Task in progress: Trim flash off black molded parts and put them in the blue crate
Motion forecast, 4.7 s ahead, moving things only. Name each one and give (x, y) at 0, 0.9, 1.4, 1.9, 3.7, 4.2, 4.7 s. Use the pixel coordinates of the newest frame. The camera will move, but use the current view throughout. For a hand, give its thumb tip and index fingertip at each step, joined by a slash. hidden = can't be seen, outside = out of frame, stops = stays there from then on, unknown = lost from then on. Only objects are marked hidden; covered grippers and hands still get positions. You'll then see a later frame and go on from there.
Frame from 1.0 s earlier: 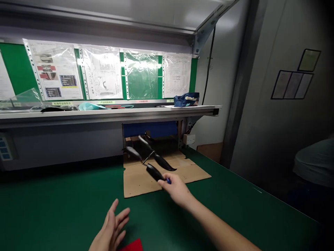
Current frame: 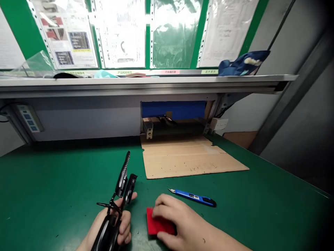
red sanding pad: (158, 222) (145, 222) (155, 203) (162, 199) (161, 215) (161, 219) (164, 227)
pair of curved black molded parts: (116, 209) (129, 224) (125, 225) (133, 225) hidden hidden outside
black plastic runner: (111, 205) (126, 216) (125, 214) (129, 219) hidden hidden hidden
left hand: (125, 198)/(137, 193) (140, 216)/(135, 249) (140, 218)/(139, 244) (141, 215)/(144, 246) unknown
right hand: (162, 234)/(154, 220) (152, 226)/(142, 209) (158, 210)/(150, 199) (159, 200)/(158, 204) (161, 241)/(166, 231) (162, 242)/(166, 235) (177, 237)/(175, 232)

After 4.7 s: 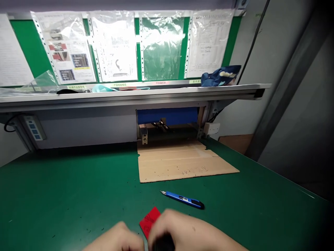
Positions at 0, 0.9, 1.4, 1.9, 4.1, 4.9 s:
blue utility knife: (183, 199) (183, 199) (183, 199) (183, 199) (183, 199) (155, 181)
pair of curved black molded parts: (163, 243) (118, 182) (103, 169) (127, 224) (124, 211) (119, 213)
curved black molded part: hidden (140, 187) (124, 221) hidden hidden (137, 219)
curved black molded part: hidden (144, 208) (118, 231) hidden hidden (133, 229)
black plastic runner: hidden (125, 184) (103, 174) hidden hidden hidden
left hand: (140, 231)/(131, 246) (122, 192)/(125, 200) (94, 176)/(91, 190) (124, 216)/(113, 231) (117, 196)/(137, 194) (123, 193)/(131, 206)
right hand: (159, 232)/(158, 227) (139, 192)/(137, 181) (130, 243)/(122, 214) (144, 227)/(143, 228) (143, 193)/(145, 180) (153, 183)/(149, 181)

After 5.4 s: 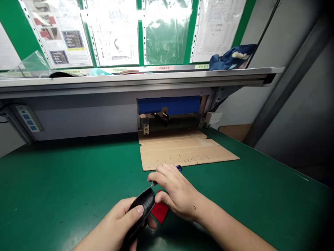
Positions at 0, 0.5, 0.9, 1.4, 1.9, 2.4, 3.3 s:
blue utility knife: (172, 172) (176, 170) (175, 171) (160, 192) (158, 205) (175, 173) (176, 174)
pair of curved black molded parts: (139, 213) (136, 211) (136, 212) (140, 208) (133, 202) (134, 199) (135, 202)
left hand: (147, 201)/(151, 209) (141, 199)/(152, 200) (142, 201)/(147, 217) (143, 197)/(146, 215) (138, 191)/(140, 210) (135, 187)/(140, 200) (136, 197)/(144, 190)
right hand: (158, 199)/(149, 183) (148, 203)/(155, 187) (144, 195)/(155, 191) (158, 197)/(163, 200) (143, 212)/(144, 208) (143, 196)/(151, 182) (148, 190)/(153, 191)

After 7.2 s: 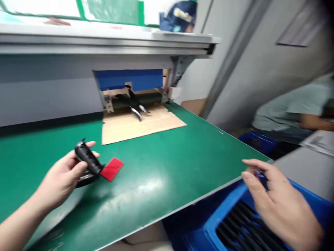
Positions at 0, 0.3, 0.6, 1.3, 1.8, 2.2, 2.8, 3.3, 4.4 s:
blue utility knife: (260, 177) (94, 138) (93, 146) (111, 140) (110, 139) (115, 141) (85, 150) (118, 152) (106, 148)
curved black molded part: hidden (63, 151) (70, 153) (67, 158) (65, 158) (60, 159) (65, 160) (48, 162) (58, 174)
curved black molded part: (86, 181) (86, 181) (86, 181) (86, 181) (86, 181) (86, 181) (86, 181) (85, 175) (70, 158)
right hand: (246, 177)/(244, 167) (95, 140)/(92, 143) (82, 158)/(93, 147) (79, 156)/(97, 155) (76, 160)/(98, 156) (77, 162)/(100, 160) (70, 160)/(90, 159) (100, 169)/(98, 167) (71, 166)/(87, 159)

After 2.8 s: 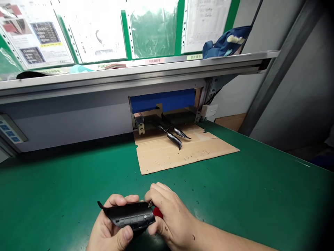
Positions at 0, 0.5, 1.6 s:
blue utility knife: (151, 203) (171, 194) (170, 196)
curved black molded part: (128, 215) (104, 211) (119, 237)
curved black molded part: (140, 231) (133, 224) (124, 204)
left hand: (129, 221)/(121, 200) (111, 196)/(109, 195) (123, 210)/(122, 191)
right hand: (153, 232)/(151, 212) (152, 219)/(149, 215) (141, 231)/(141, 206)

